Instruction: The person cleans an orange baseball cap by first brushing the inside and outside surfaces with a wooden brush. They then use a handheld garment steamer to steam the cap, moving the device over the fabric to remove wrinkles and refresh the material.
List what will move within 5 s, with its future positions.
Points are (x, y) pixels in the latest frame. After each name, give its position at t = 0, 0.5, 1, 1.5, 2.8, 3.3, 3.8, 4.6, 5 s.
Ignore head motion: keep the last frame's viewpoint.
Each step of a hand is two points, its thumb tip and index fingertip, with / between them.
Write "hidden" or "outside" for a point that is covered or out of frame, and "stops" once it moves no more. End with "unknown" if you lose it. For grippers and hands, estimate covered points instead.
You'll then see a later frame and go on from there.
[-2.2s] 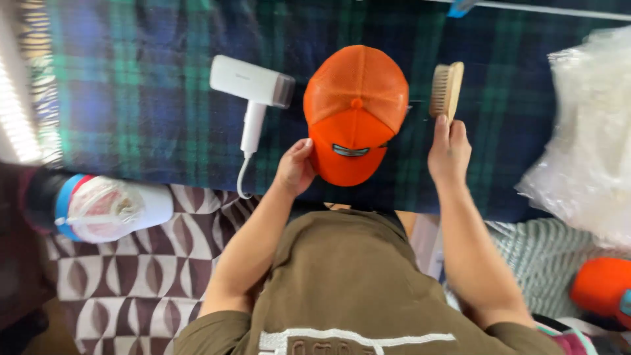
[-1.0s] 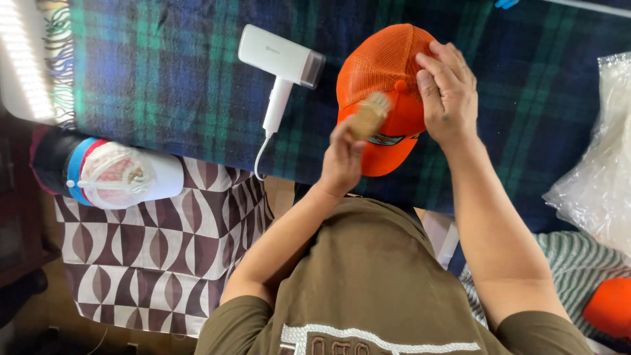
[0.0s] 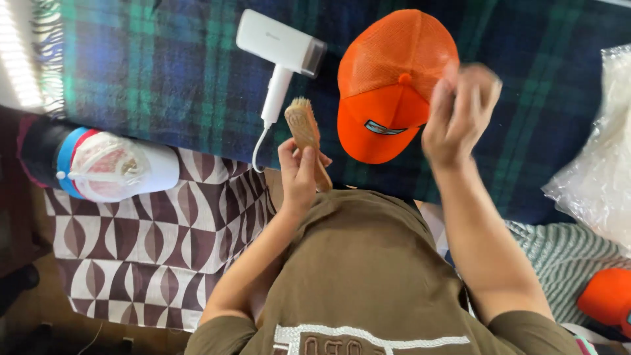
orange mesh baseball cap: (394, 85) (394, 85) (398, 87) (396, 88) (410, 61) (407, 69) (421, 48) (413, 57) (407, 58)
wooden brush: (309, 143) (359, 169) (417, 165) (380, 150) (449, 97) (511, 91) (506, 100) stops
left hand: (310, 150)/(305, 142) (305, 137)/(328, 133) (338, 135)/(342, 140) (335, 140)/(339, 142) (386, 8)/(395, 13) (368, 21)/(379, 23) (373, 33)/(372, 8) (374, 13)/(392, 12) (356, 17)/(367, 8)
right hand: (451, 82)/(448, 85) (360, 181)/(369, 161) (409, 176)/(429, 183) (376, 168)/(394, 154) (451, 130)/(453, 140) (493, 115)/(506, 114) (476, 104)/(508, 89) (460, 22)/(436, 13) (459, 25)/(433, 12)

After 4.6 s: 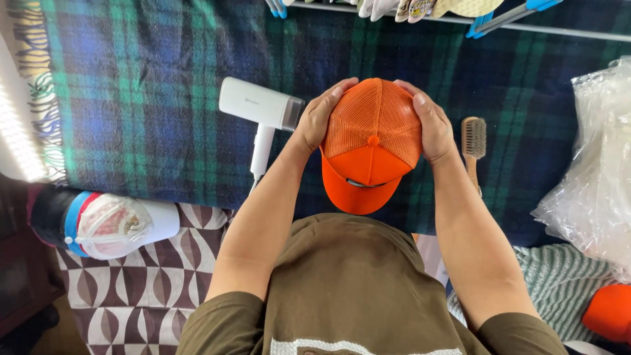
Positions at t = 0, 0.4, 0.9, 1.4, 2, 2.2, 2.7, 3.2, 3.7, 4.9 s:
orange mesh baseball cap: (371, 144) (371, 141) (369, 141) (369, 145) (367, 154) (366, 157) (364, 161) (368, 150) (368, 143) (366, 149)
white handheld garment steamer: (261, 106) (261, 106) (258, 96) (229, 63) (406, 85) (429, 102) (453, 87) (426, 63) (354, 15) (347, 72)
left hand: (338, 88)/(356, 81) (323, 90)/(334, 77) (268, 133)/(257, 127) (234, 118)/(208, 98) (360, 115)/(355, 84) (371, 115)/(374, 85) (384, 113)/(387, 72) (380, 101)/(351, 66) (324, 39)/(313, 41) (325, 123)/(302, 89)
right hand: (417, 94)/(397, 80) (417, 96)/(394, 80) (427, 112)/(424, 95) (418, 118)/(417, 98) (426, 109)/(412, 96) (419, 114)/(408, 103) (424, 138)/(419, 132) (430, 116)/(413, 124) (428, 105)/(413, 92) (407, 99)/(406, 83)

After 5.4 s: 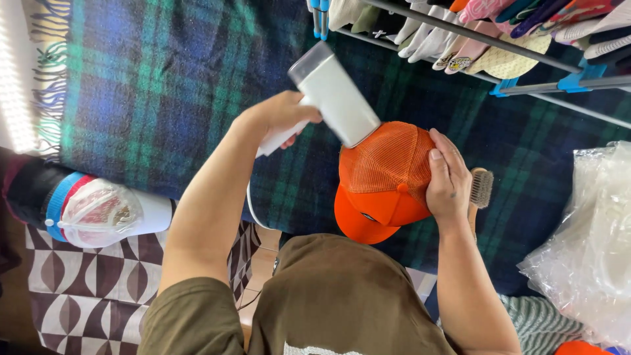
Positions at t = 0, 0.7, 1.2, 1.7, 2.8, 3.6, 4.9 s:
white handheld garment steamer: (334, 96) (324, 95) (421, 97) (299, 163) (295, 176) (299, 177) (294, 159)
left hand: (319, 119)/(312, 119) (309, 124)/(299, 116) (387, 134)/(374, 114) (299, 191)/(294, 190) (297, 195)/(297, 207) (300, 199)/(298, 199) (288, 184)/(282, 184)

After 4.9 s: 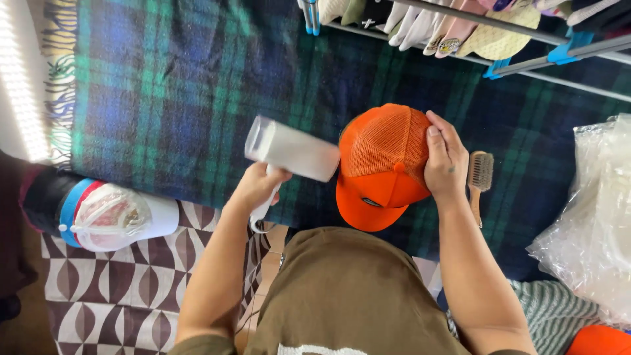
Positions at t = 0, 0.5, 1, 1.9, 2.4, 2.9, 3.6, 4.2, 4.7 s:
orange mesh baseball cap: (383, 166) (371, 171) (389, 174) (398, 170) (398, 166) (399, 162) (395, 166) (390, 170) (399, 168)
white handheld garment steamer: (293, 151) (439, 190) (475, 164) (481, 92) (493, 78) (500, 133) (487, 188) (482, 187) (490, 140)
left hand: (289, 175)/(283, 176) (426, 263)/(419, 219) (371, 153)/(363, 122) (364, 150)/(361, 123) (364, 148)/(361, 122) (364, 149)/(362, 123) (366, 148)/(359, 120) (393, 136)/(393, 107) (399, 130)/(394, 102)
right hand: (435, 126)/(430, 112) (412, 264)/(419, 244) (469, 206)/(490, 199) (498, 122)/(491, 114) (495, 104)/(508, 85) (503, 163)/(497, 176) (483, 209)/(476, 214) (473, 218)/(496, 219) (492, 159)/(489, 173)

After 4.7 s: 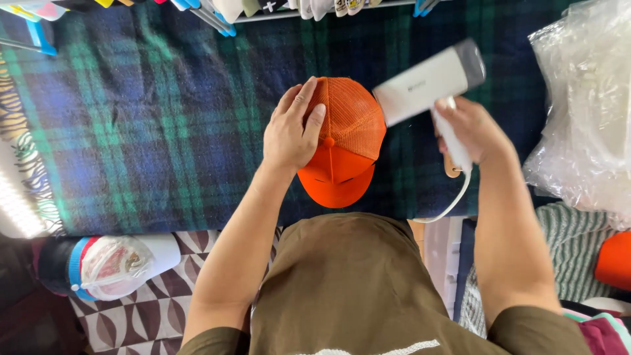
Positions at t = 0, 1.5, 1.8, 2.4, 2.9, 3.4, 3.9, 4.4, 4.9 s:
orange mesh baseball cap: (340, 142) (337, 142) (338, 142) (330, 140) (334, 136) (334, 140) (327, 159) (327, 159) (338, 145)
white handheld garment steamer: (430, 84) (411, 38) (434, 103) (390, 176) (382, 176) (389, 192) (394, 225) (269, 212) (305, 188)
left hand: (319, 105)/(311, 78) (325, 57)/(307, 24) (326, 57)/(314, 29) (256, 129)/(244, 115) (302, 164)/(309, 164) (298, 167)/(307, 168) (335, 243)/(328, 213) (287, 257)/(277, 229) (300, 221)/(291, 189)
right hand: (437, 102)/(440, 118) (424, 57)/(431, 70) (439, 121)/(436, 134) (388, 208)/(421, 180) (378, 210)/(404, 201) (385, 220)/(409, 210) (364, 238)/(392, 215) (328, 140)/(319, 109) (299, 96)/(305, 85)

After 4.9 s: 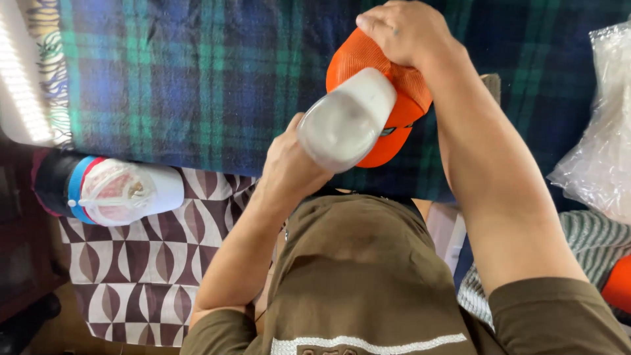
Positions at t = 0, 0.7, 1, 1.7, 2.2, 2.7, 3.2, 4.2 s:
white handheld garment steamer: (347, 118) (313, 155) (314, 152) (323, 146) (317, 148) (315, 144) (299, 159) (425, 132)
left hand: (334, 153)/(331, 118) (335, 170)/(318, 148) (336, 164)/(321, 140) (342, 151)/(328, 120) (314, 182)/(299, 160) (330, 160)/(321, 126) (339, 194)/(334, 168) (331, 124)/(338, 121)
right hand: (362, 18)/(364, 17) (360, 14)/(362, 14) (360, 16)/(365, 13) (358, 15)/(366, 15) (360, 15)/(363, 16) (358, 15)/(363, 17) (461, 41)/(452, 69) (411, 175)/(459, 146)

